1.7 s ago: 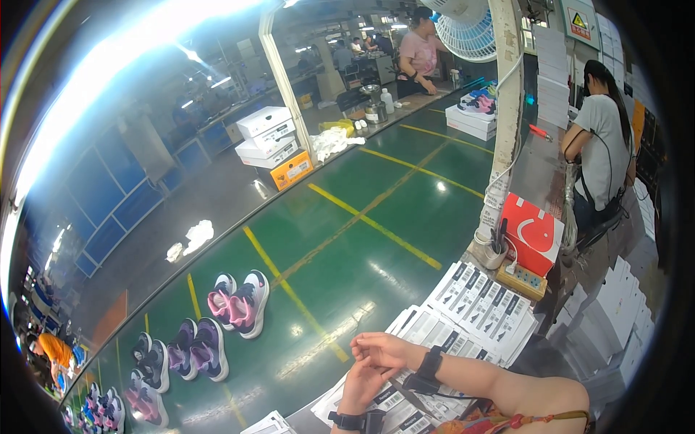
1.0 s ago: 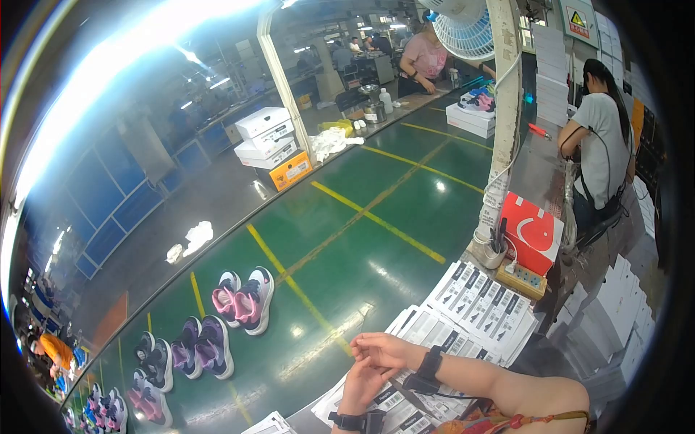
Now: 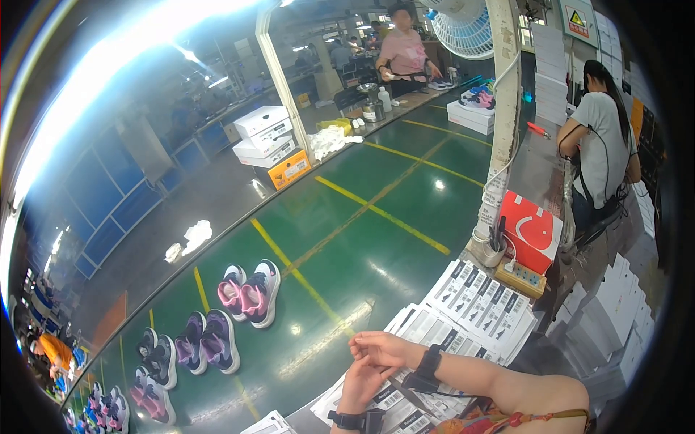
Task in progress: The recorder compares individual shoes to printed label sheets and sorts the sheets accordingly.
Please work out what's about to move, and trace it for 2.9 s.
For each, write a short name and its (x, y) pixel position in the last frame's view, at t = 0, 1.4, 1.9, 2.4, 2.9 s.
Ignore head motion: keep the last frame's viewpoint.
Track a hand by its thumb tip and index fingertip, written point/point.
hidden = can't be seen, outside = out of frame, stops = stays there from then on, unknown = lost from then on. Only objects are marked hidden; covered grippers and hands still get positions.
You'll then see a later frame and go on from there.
pink and navy sneaker: (231, 290) (231, 290) (231, 290) (248, 272) (287, 302)
pink and navy sneaker: (263, 294) (263, 294) (263, 294) (279, 278) (312, 303)
left hand: (368, 357)/(377, 346) (368, 358)/(377, 346) (388, 377)/(370, 354) (282, 307)/(265, 285) (292, 331)/(283, 334)

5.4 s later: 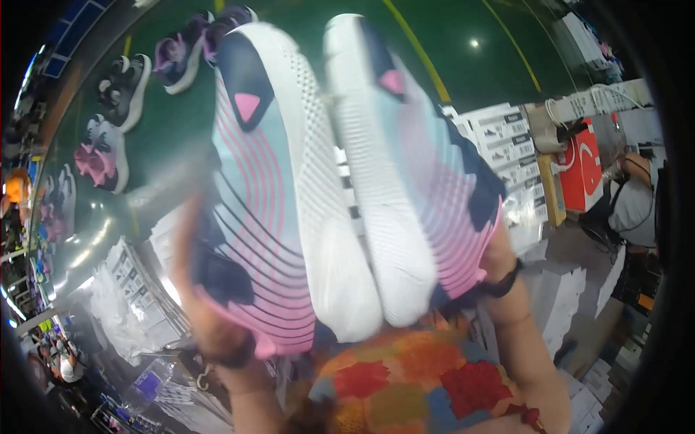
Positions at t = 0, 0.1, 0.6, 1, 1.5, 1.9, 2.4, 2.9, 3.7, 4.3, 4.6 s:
pink and navy sneaker: (280, 201) (291, 193) (296, 107) (329, 75) (329, 75) (329, 75) (329, 75) (329, 75) (329, 75) (329, 75) (374, 40)
pink and navy sneaker: (413, 179) (415, 176) (397, 97) (373, 46) (373, 46) (373, 46) (373, 46) (373, 46) (373, 46) (373, 46) (423, 30)
label sheet with one sticker left: hidden hidden (190, 271) (190, 271) (165, 288) (214, 280) (267, 294) (289, 236) hidden hidden hidden
peeled barcode label: hidden hidden hidden (232, 324) (219, 336) (314, 335) (340, 332) (391, 283) outside (473, 5) (473, 5)
left hand: (209, 243)/(190, 196) (219, 233)/(199, 186) (257, 127)/(263, 101) (205, 250)/(183, 239) (178, 324)/(163, 318) (221, 330)/(198, 284) (244, 292)/(218, 257) (284, 285)/(266, 242) (209, 290)/(201, 296) (217, 294)/(176, 278) (215, 206)/(172, 155)
right hand: (449, 220)/(435, 153) (425, 236)/(423, 180) (424, 121)/(400, 102) (375, 152)/(373, 102) (341, 302)/(324, 274) (358, 308)/(350, 282) (399, 274)/(406, 243) (419, 247)/(430, 209) (453, 14)/(455, 13) (373, 98)/(379, 65) (391, 73)/(397, 57)

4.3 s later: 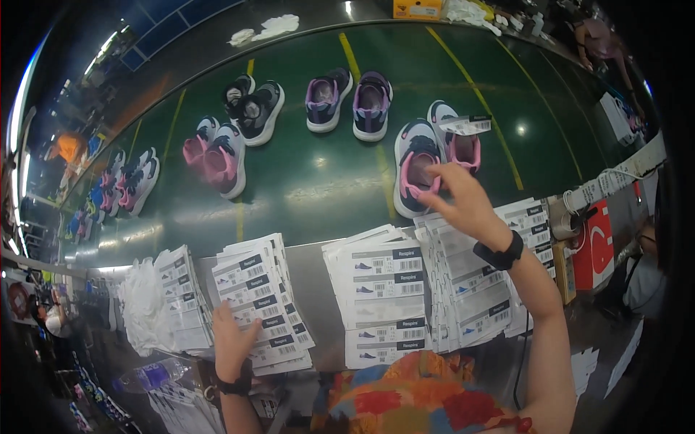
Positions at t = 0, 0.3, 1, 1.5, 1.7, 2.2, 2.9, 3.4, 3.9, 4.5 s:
pink and navy sneaker: (418, 165) (435, 135) (474, 142) stops
pink and navy sneaker: (456, 139) (472, 131) (504, 145) stops
purple and navy sneaker: (327, 100) (327, 100) (356, 147) (373, 268) (376, 276) (382, 264) (376, 283) (361, 248) (355, 159) (355, 159)
purple and navy sneaker: (372, 106) (372, 106) (408, 153) (420, 271) (420, 269) (428, 251) (429, 269) (460, 235) (419, 162) (419, 162)
left hand: (256, 324)/(222, 300) (290, 250)/(268, 199) (389, 195)/(373, 174) (367, 320)/(366, 299) (370, 278)/(368, 262) (377, 230)/(373, 234) (354, 310)/(367, 254) (312, 250)/(313, 225) (349, 248)/(349, 218) (355, 329)/(360, 317)
right hand: (426, 192)/(434, 166) (441, 171)/(448, 158) (460, 325)/(476, 259) (421, 316)/(428, 299) (417, 267)/(422, 255) (414, 222)/(415, 226) (453, 294)/(433, 246) (454, 263)/(443, 238) (415, 251)/(419, 226) (402, 273)/(393, 256)

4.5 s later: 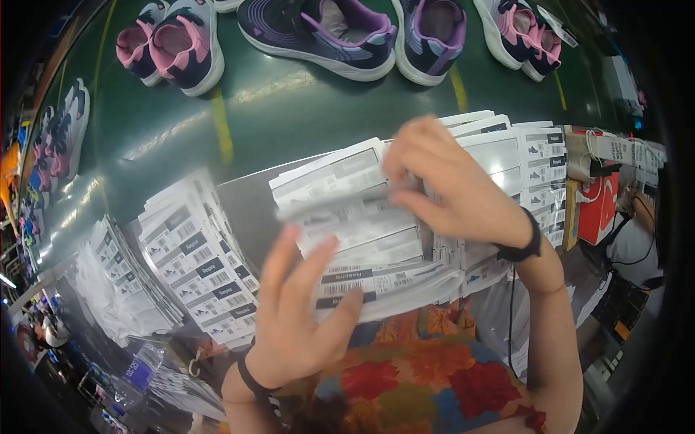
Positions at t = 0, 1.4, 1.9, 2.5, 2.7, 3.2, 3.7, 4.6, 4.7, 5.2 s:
stack of purple-shoe label sheets: (358, 233) (371, 267) (369, 271) (376, 269) (374, 270) (380, 276) (388, 278) (349, 233) (344, 226) (309, 186)
size 33 purple-shoe label sheet: hidden hidden hidden hidden hidden hidden hidden (442, 274) (441, 268) (465, 278)
peeled barcode label: hidden hidden hidden hidden hidden hidden hidden (416, 295) (412, 297) (431, 286)
left hand: (343, 304)/(351, 293) (357, 338)/(365, 311) (342, 320)/(340, 292) (358, 369)/(380, 325) (382, 388)/(381, 335) (372, 397)/(390, 344) (366, 374)/(397, 346) (283, 192)/(337, 156) (272, 200)/(344, 160) (337, 196)/(408, 166)
right hand: (406, 215)/(393, 190) (423, 231)/(411, 207) (433, 259)/(425, 248) (403, 181)/(401, 159) (412, 186)/(411, 175) (424, 215)/(390, 194) (457, 197)/(423, 165) (494, 267)/(535, 213) (494, 270)/(531, 227) (503, 262)/(531, 244)

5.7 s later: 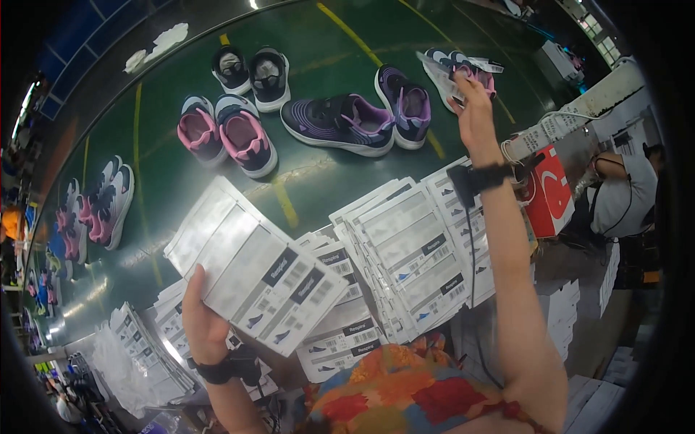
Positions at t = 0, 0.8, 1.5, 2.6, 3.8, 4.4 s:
black sneaker with gray stripes: (231, 69) (231, 69) (231, 69) (231, 69) (371, 269) (328, 303)
black sneaker with gray stripes: (269, 78) (269, 78) (269, 78) (269, 78) (402, 265) (366, 284)
stack of purple-shoe label sheets: (339, 320) (325, 342) (342, 348) (283, 233) stops
size 33 purple-shoe label sheet: (255, 266) (325, 285) (314, 308) (309, 293) hidden hidden
peeled barcode label: (440, 76) (456, 72) (456, 72) (456, 72) (456, 72) hidden
left hand: (200, 268)/(218, 250) (305, 305)/(299, 291) (324, 338)/(318, 321) (271, 245)/(243, 209) (291, 324)/(252, 266) (329, 324)/(315, 309)
right hand: (459, 79)/(458, 79) (370, 375)/(362, 366) (352, 347)/(347, 341) (326, 173)/(308, 141) (344, 362)/(344, 335) (370, 299)/(366, 283)

